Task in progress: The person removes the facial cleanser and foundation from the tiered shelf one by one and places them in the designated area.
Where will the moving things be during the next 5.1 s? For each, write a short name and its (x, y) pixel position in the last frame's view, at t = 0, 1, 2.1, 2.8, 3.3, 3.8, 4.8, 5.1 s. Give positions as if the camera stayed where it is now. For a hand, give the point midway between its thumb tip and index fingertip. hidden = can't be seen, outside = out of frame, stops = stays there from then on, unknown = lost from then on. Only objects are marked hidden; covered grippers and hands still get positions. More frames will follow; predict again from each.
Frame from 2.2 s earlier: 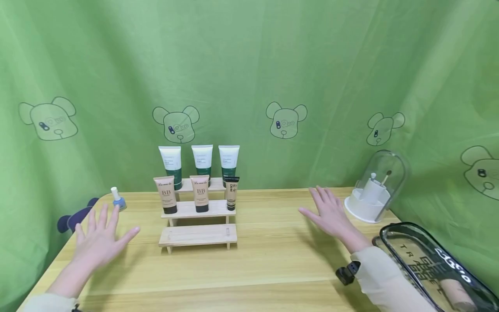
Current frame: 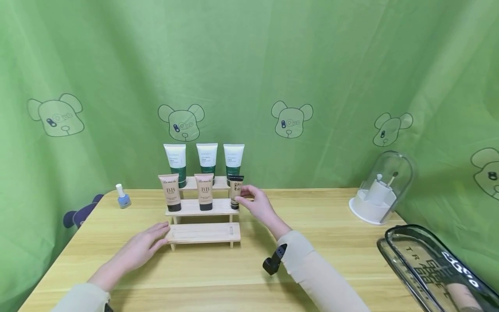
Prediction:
slim beige and black foundation tube: (235, 192) (267, 202) (266, 216) stops
right hand: (249, 194) (279, 204) (279, 217) (282, 217) (284, 212) (269, 185) (223, 184) (221, 188)

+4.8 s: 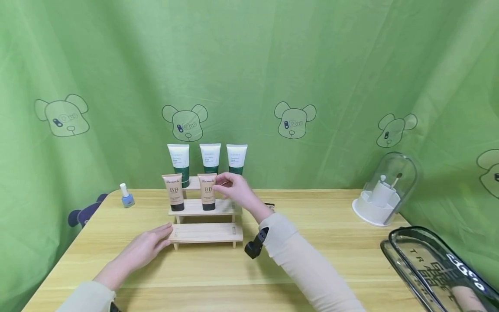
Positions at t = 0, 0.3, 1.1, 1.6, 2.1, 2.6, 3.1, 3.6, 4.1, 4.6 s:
beige BB cream tube: (207, 192) (208, 192) (213, 193) (234, 191) (269, 193) (293, 207) (300, 214) (299, 217) stops
right hand: (226, 184) (224, 188) (228, 191) (248, 189) (283, 191) (306, 203) (312, 210) (310, 213) (312, 214) (314, 214)

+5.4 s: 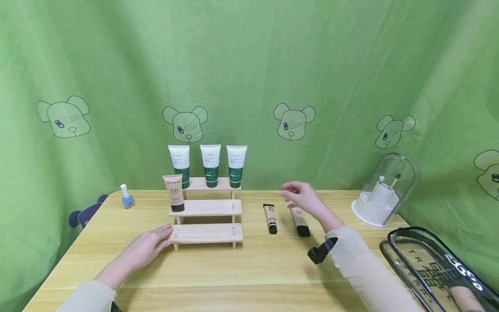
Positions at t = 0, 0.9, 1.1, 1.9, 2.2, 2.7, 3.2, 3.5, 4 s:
beige BB cream tube: (175, 193) (175, 193) (175, 193) (175, 193) (176, 192) (176, 194) (190, 196) (201, 195) (237, 195)
right hand: (292, 190) (219, 191) (205, 193) (193, 194) (192, 195) (193, 197) (205, 198) (217, 198) (252, 198)

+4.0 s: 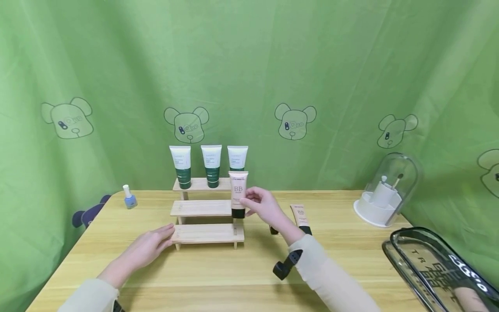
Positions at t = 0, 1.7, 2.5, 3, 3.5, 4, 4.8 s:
beige BB cream tube: (238, 195) (330, 220) stops
right hand: (253, 198) (344, 219) (348, 219) (345, 202) (314, 174) (273, 165) (252, 165)

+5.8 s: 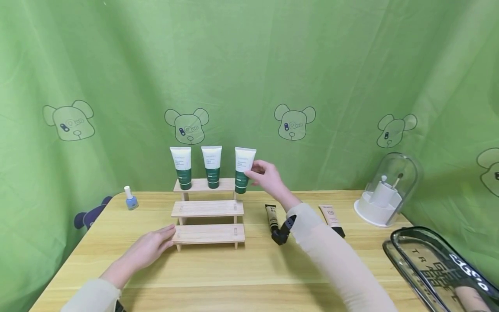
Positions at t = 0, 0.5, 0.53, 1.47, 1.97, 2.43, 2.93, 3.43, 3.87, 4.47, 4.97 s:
white and green facial cleanser tube: (243, 170) (261, 199) (262, 201) (279, 260) (282, 272) (284, 275) stops
right hand: (258, 170) (276, 198) (278, 200) (294, 255) (296, 266) (299, 268) (298, 267) (301, 268) (304, 260) (285, 212) (254, 177)

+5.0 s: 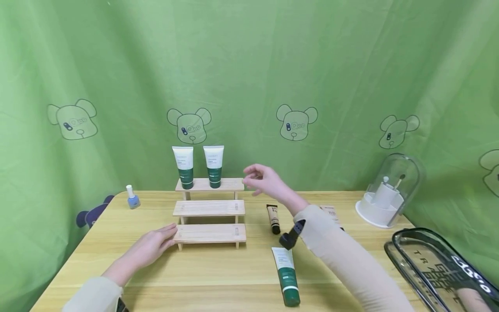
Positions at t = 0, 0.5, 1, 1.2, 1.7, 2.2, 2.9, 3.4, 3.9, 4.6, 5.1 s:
white and green facial cleanser tube: (214, 166) (214, 166) (214, 166) (214, 166) (214, 168) (221, 173) (257, 195) (293, 218) (312, 252) (319, 274) (321, 276)
right hand: (255, 177) (236, 165) (229, 166) (229, 167) (229, 169) (236, 175) (271, 196) (307, 218) (325, 250) (332, 269) (334, 270)

